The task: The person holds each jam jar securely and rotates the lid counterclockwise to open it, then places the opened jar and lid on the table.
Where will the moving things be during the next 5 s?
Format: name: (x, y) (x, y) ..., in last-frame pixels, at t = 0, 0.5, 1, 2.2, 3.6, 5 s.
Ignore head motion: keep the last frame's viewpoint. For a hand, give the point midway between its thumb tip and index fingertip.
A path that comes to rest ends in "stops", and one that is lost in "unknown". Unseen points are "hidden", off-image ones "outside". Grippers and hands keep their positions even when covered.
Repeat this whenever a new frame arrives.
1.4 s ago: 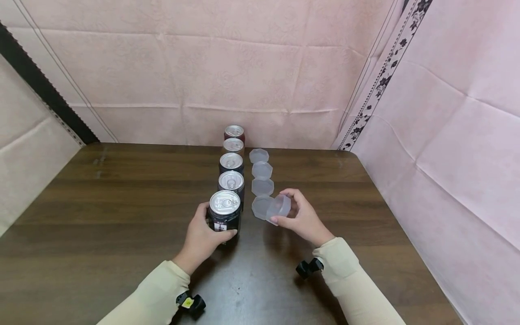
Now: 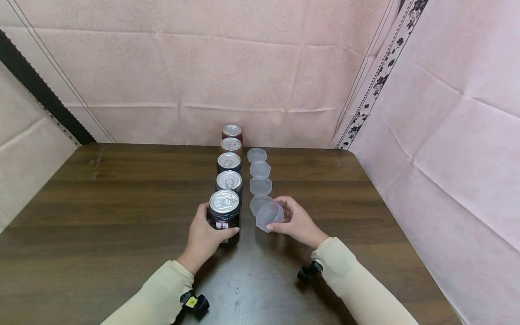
translucent plastic lid: (270, 217) (270, 220) (269, 222) (268, 225) (264, 227) hidden
right hand: (268, 214) (269, 218) (270, 220) (268, 222) (264, 225) unknown

